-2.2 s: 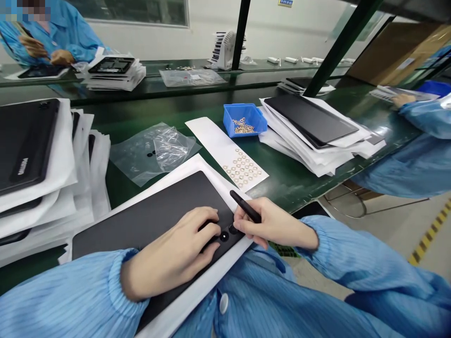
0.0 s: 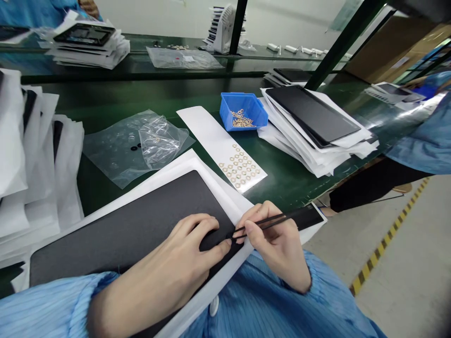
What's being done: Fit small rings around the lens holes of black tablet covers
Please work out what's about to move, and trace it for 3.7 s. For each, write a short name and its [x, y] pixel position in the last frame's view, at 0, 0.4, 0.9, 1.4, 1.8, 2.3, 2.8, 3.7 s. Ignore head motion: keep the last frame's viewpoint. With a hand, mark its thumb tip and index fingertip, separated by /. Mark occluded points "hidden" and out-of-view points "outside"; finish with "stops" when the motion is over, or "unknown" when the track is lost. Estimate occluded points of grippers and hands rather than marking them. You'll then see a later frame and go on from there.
black tweezers: [268, 222] [268, 220] [270, 218] [270, 217] [211, 114] [132, 134] [180, 115] [232, 191]
black tablet cover: [137, 239] [137, 239] [139, 240] [140, 240] [134, 251] [122, 258] [154, 239] [166, 255]
left hand: [196, 250]/[233, 246] [202, 255]/[233, 248] [198, 251]/[233, 246] [217, 265]/[231, 253] [211, 259]/[232, 256] [216, 263]/[232, 252] [202, 247]/[232, 239] [156, 175]/[153, 189]
right hand: [243, 220]/[247, 230] [243, 219]/[245, 230] [248, 223]/[246, 226] [255, 218]/[254, 226] [174, 129]/[197, 134] [126, 153]/[130, 150] [167, 137]/[183, 142] [220, 195]/[238, 203]

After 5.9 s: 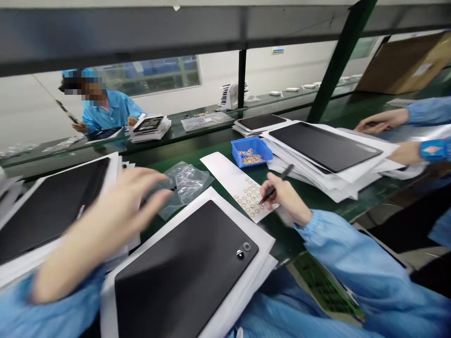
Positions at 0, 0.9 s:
black tweezers: [276, 184] [251, 181]
right hand: [258, 172]/[260, 195] [235, 180]/[246, 185]

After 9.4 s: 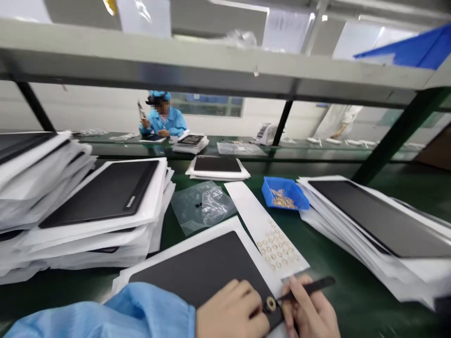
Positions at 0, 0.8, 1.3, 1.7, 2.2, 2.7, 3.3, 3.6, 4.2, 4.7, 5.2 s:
black tweezers: [307, 288] [316, 295] [314, 295] [316, 296] [316, 297] [333, 330] [334, 330] outside [301, 177] [297, 185] [294, 187]
small tan adhesive ring: [271, 303] [274, 300] [272, 300] [272, 300] [272, 301] [272, 299] [272, 300] [272, 298] [284, 185] hidden hidden
left hand: [269, 323]/[254, 322] [260, 325]/[272, 321] [258, 326]/[272, 325] [260, 326]/[273, 325] [261, 323]/[272, 323] [267, 323]/[275, 313] [264, 319]/[271, 311] [264, 315]/[262, 292] [251, 329]/[263, 291] [262, 333]/[265, 293] [257, 322]/[264, 293]
right hand: [288, 273]/[287, 290] [298, 280]/[303, 301] [295, 281]/[300, 300] [294, 280]/[300, 301] [295, 281]/[300, 302] [299, 306]/[303, 308] [303, 306]/[305, 312] [298, 315]/[297, 321] [290, 174]/[296, 180] [287, 186]/[291, 187] [283, 187]/[293, 194]

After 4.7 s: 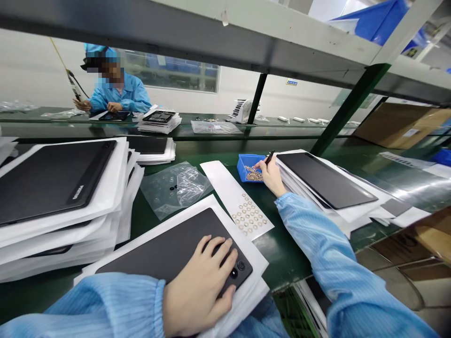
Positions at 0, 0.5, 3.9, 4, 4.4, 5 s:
black tweezers: [267, 161] [265, 163] [177, 175] [177, 179] [176, 182] [170, 188]
black tablet cover: [173, 258] [176, 260] [182, 287] stops
left hand: [234, 286]/[238, 255] [230, 280]/[237, 256] [169, 174]/[170, 175] [165, 175]/[167, 176] stops
right hand: [259, 162]/[262, 163] [255, 163]/[263, 169] [173, 179]/[178, 186] [173, 182]/[176, 187] [171, 185]/[174, 189] [173, 190]/[172, 191]

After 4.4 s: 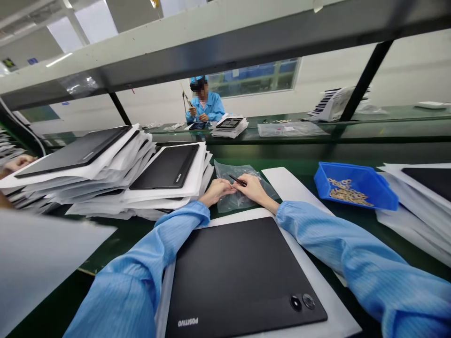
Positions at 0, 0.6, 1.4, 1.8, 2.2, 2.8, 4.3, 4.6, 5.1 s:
black tweezers: [240, 182] [233, 187] [272, 179] [338, 285] [334, 286] [325, 285] [369, 299] [371, 302] [374, 304]
black tablet cover: [236, 277] [236, 277] [236, 277] [237, 251] [238, 248] [238, 247] [234, 243] stops
small black lens ring: hidden hidden [262, 194] [311, 298] [310, 298] [308, 299] [311, 294] stops
right hand: [235, 184]/[237, 188] [235, 189]/[234, 189] [266, 196]/[270, 201] [316, 299]/[320, 305] [317, 305]/[320, 305] [316, 307]/[321, 306] [319, 278]/[329, 297] stops

